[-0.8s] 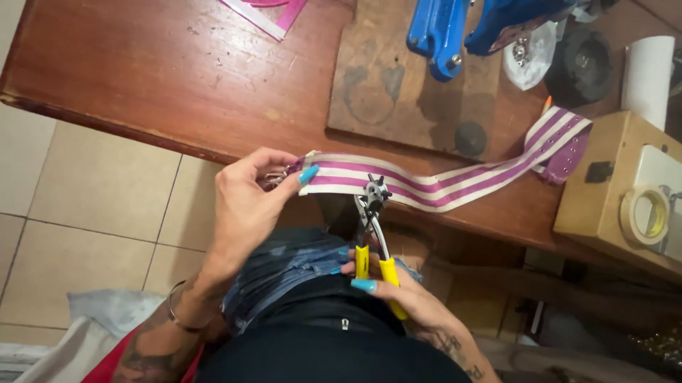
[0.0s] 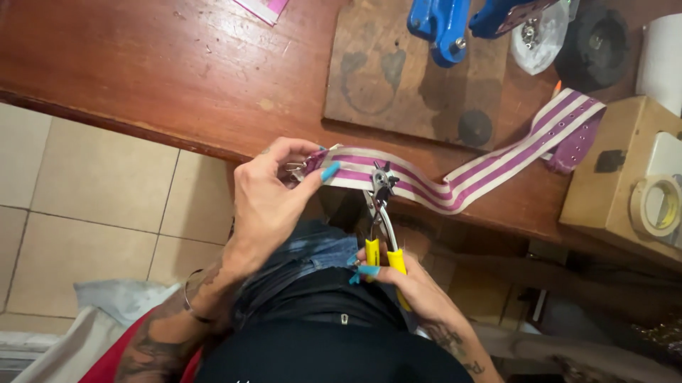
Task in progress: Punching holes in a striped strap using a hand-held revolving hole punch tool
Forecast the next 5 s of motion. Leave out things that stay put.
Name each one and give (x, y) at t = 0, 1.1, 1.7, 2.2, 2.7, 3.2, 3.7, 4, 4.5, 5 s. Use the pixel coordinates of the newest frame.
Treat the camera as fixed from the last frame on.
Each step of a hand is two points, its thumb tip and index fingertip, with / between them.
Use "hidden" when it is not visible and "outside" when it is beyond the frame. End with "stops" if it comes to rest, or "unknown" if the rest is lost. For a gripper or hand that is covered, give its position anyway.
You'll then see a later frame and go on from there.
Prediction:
yellow-handled revolving hole punch: (382, 226) (387, 224) (385, 224) (384, 225) (383, 223) (396, 234) (375, 226) stops
right hand: (374, 274)/(357, 260) (374, 263)/(358, 260) (375, 262)/(361, 264) (371, 263)/(362, 268) (363, 257)/(371, 272) (382, 273)/(360, 258) (367, 268)/(348, 262) (363, 267)/(348, 264) (364, 267)/(352, 264) (359, 260)/(375, 276)

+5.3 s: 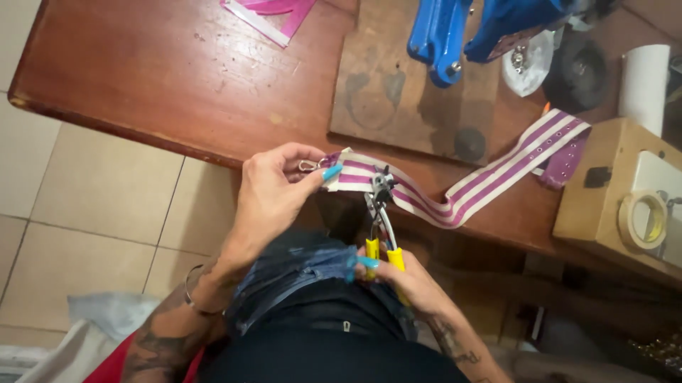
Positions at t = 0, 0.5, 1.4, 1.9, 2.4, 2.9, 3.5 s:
yellow-handled revolving hole punch: (382, 226) (382, 230) (370, 226) (369, 226) (372, 228) (368, 228) (361, 224)
right hand: (369, 264)/(360, 259) (374, 276)/(353, 260) (351, 266)/(348, 273) (352, 266)/(365, 274) (361, 270)/(347, 257) (367, 277)/(344, 262) (359, 271)/(338, 263)

